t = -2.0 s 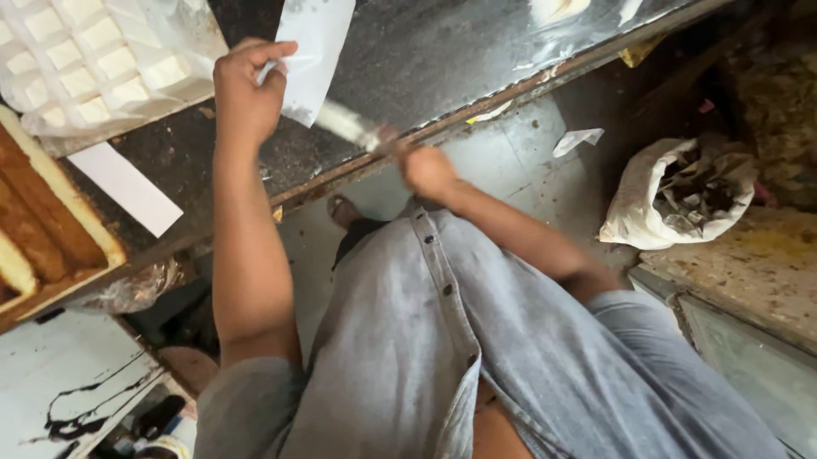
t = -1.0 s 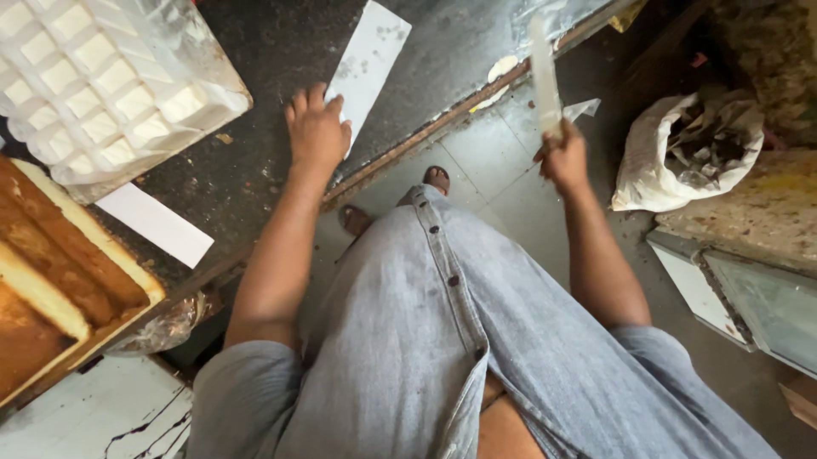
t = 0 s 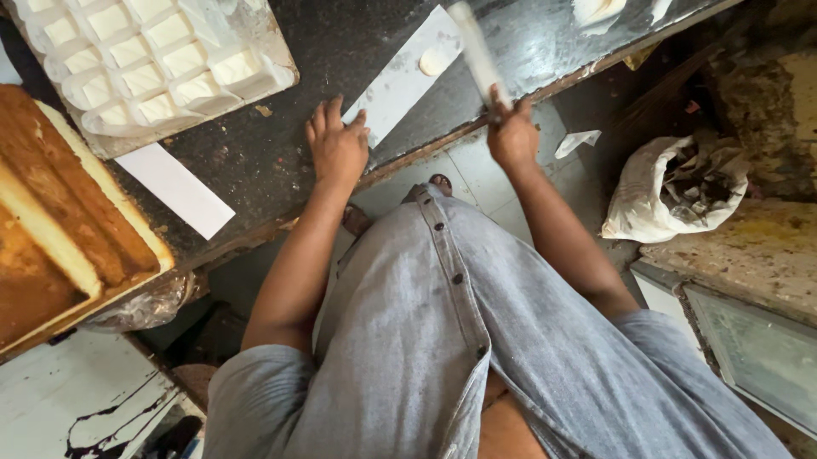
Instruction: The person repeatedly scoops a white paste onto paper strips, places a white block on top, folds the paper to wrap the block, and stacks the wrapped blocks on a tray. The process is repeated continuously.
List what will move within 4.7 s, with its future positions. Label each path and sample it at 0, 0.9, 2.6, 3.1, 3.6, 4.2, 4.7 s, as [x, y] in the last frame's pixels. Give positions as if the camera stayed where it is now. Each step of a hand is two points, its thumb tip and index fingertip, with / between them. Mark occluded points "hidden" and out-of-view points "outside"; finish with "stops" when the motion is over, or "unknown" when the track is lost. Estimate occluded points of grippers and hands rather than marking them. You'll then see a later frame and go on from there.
long metal palette knife: [483, 66] [395, 136] [544, 25] stops
white paper strip: [406, 77] [399, 76] [427, 63] [441, 87] [426, 57] [429, 79] [422, 78]
pale cake block: hidden hidden hidden hidden outside [495, 18] [464, 43]
left hand: [367, 134]/[364, 115] [350, 144]/[348, 126] [365, 90]/[351, 87] [378, 112]/[369, 110] [360, 90]/[353, 85] [369, 113]/[355, 113] [370, 104]/[356, 105]
right hand: [495, 116]/[495, 83] [422, 174]/[412, 151] outside unknown

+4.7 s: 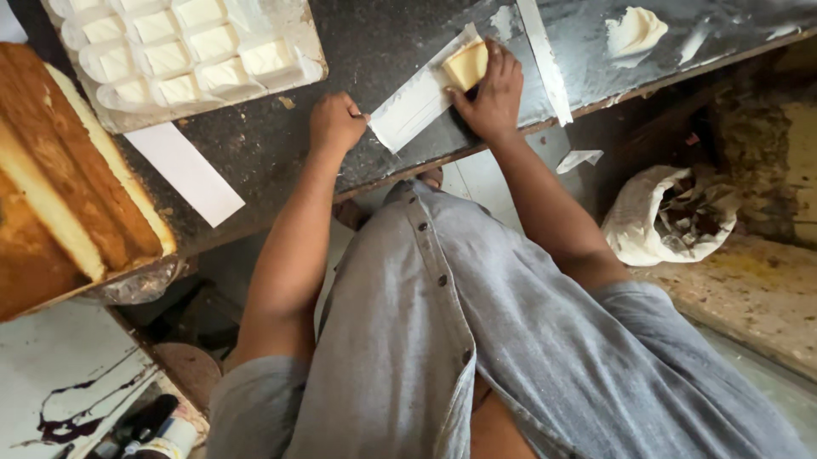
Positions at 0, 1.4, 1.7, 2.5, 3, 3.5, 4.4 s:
white paper strip: [421, 94] [403, 104] [395, 109] [389, 131] [343, 6] [305, 14] hidden
pale cake block: [466, 65] [420, 99] [402, 112] [391, 132] [344, 8] [305, 14] hidden
white paper strip: [185, 173] [185, 173] [185, 173] [185, 173] [185, 173] [185, 173] [232, 157]
left hand: [367, 115]/[352, 115] [366, 115]/[351, 114] [367, 114]/[352, 112] [352, 128]/[360, 123] [343, 102]/[334, 86] [323, 106]/[336, 92] [245, 222]/[240, 212]
right hand: [454, 87]/[494, 38] [413, 117]/[440, 84] [399, 132]/[418, 99] [402, 146]/[404, 96] [366, 37]/outside [362, 33]/outside [252, 175]/[230, 180]

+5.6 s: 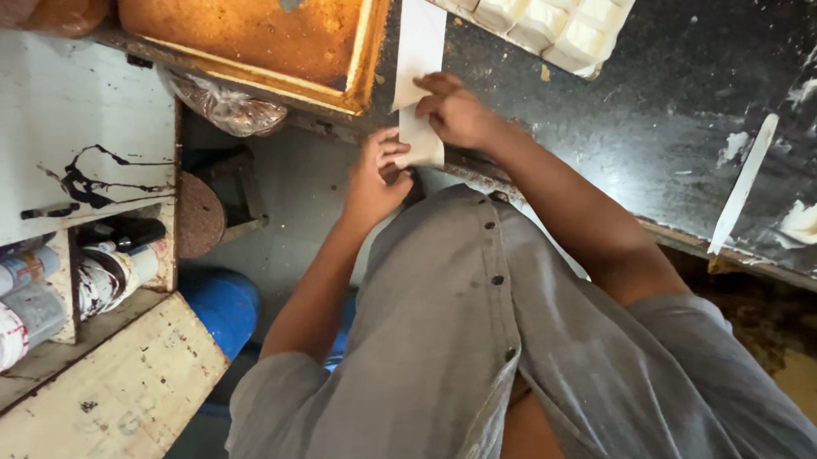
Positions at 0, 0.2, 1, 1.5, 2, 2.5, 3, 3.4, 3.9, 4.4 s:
long metal palette knife: [743, 184] [743, 184] [770, 159] [786, 165] [712, 170] [800, 228] [792, 250] [699, 203] [693, 161] [696, 157]
white paper strip: [420, 121] [437, 153] [703, 153] [698, 162] [685, 133] [699, 127] [727, 140] [772, 152] [773, 136] [766, 125]
left hand: [407, 168]/[400, 143] [428, 153]/[420, 141] [587, 147]/[585, 144] [591, 152]/[589, 148] [583, 122]/[581, 121] [586, 120]/[581, 121] [627, 126]/[616, 122] [639, 138]/[651, 111] [619, 137]/[628, 121] [606, 135]/[609, 120]
right hand: [434, 116]/[417, 106] [451, 163]/[437, 114] [736, 193]/[775, 173] [778, 211]/[782, 201] [681, 217]/[707, 195] [764, 265]/[774, 250] [737, 278]/[758, 270] [683, 248]/[691, 232] [674, 214]/[692, 195] [662, 213]/[680, 191]

